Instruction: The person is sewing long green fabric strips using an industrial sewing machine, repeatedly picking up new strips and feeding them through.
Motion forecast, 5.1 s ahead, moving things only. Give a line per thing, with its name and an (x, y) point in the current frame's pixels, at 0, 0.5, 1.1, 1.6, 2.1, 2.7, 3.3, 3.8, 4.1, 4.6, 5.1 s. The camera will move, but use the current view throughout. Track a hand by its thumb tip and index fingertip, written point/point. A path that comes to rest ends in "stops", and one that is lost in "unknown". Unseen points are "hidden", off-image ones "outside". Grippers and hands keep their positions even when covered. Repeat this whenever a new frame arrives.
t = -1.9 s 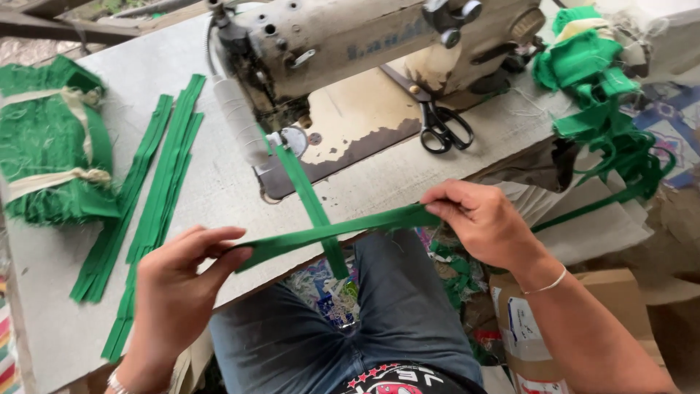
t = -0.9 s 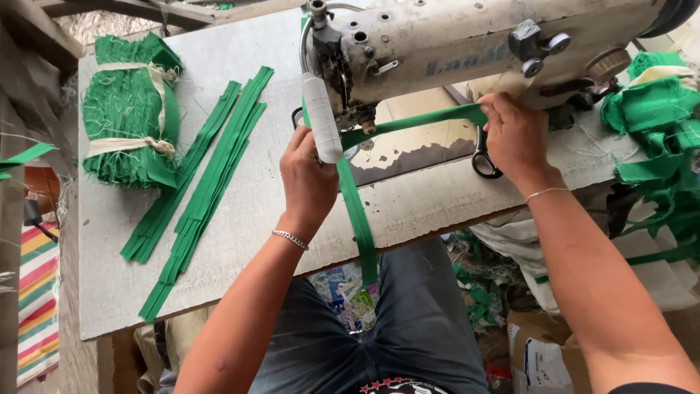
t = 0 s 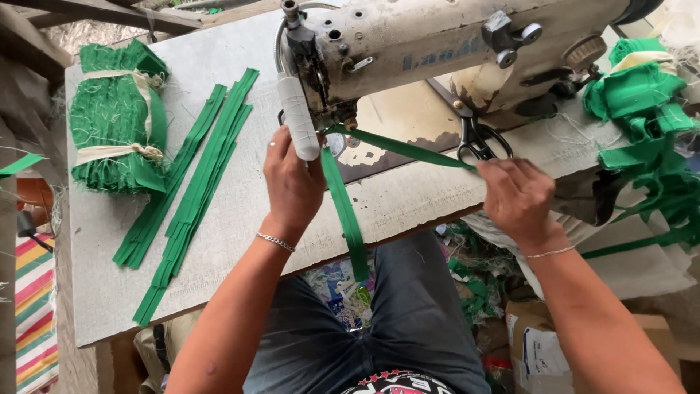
wide green fabric strip: (394, 146) (340, 133) (281, 173) (290, 193) (355, 193) (365, 142) (330, 201) (367, 241) (388, 228) (375, 241) (376, 228)
left hand: (319, 137)/(312, 146) (275, 202)/(278, 204) (203, 233)/(202, 237) (234, 273)/(233, 274) (324, 140)/(320, 151) (292, 149)/(295, 151) (240, 217)/(248, 218) (287, 346)/(297, 325) (288, 200)/(292, 195) (374, 238)/(373, 226) (359, 198)/(342, 182)
right hand: (485, 167)/(475, 160) (398, 171)/(386, 172) (345, 145)/(356, 155) (344, 137)/(345, 154) (385, 286)/(386, 292) (438, 151)/(441, 157) (425, 175)/(422, 179) (447, 166)/(444, 168) (490, 299)/(488, 289) (415, 318)/(434, 279) (364, 229)/(354, 212)

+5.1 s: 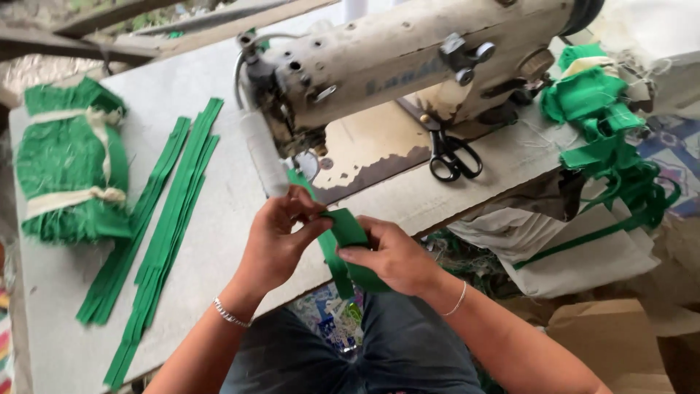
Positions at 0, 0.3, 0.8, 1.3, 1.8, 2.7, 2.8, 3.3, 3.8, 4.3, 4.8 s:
wide green fabric strip: (355, 250) (345, 225) (334, 228) (335, 233) (339, 234) (337, 231) (336, 230) (334, 229) (335, 231) (335, 233) (338, 236)
left hand: (334, 222)/(316, 208) (318, 195)/(308, 194) (309, 175)/(290, 176) (300, 182)/(292, 178) (301, 202)/(297, 188) (304, 206)/(300, 188) (304, 206)/(301, 187) (302, 205)/(298, 188) (301, 203)/(294, 188) (296, 205)/(293, 189) (290, 207)/(290, 197)
right hand: (343, 251)/(331, 235) (350, 204)/(340, 183) (323, 189)/(303, 192) (316, 196)/(322, 201) (329, 187)/(333, 190) (316, 192)/(320, 193) (316, 192)/(320, 193) (316, 194)/(316, 191) (311, 189)/(311, 190) (318, 189)/(314, 193) (325, 187)/(305, 188)

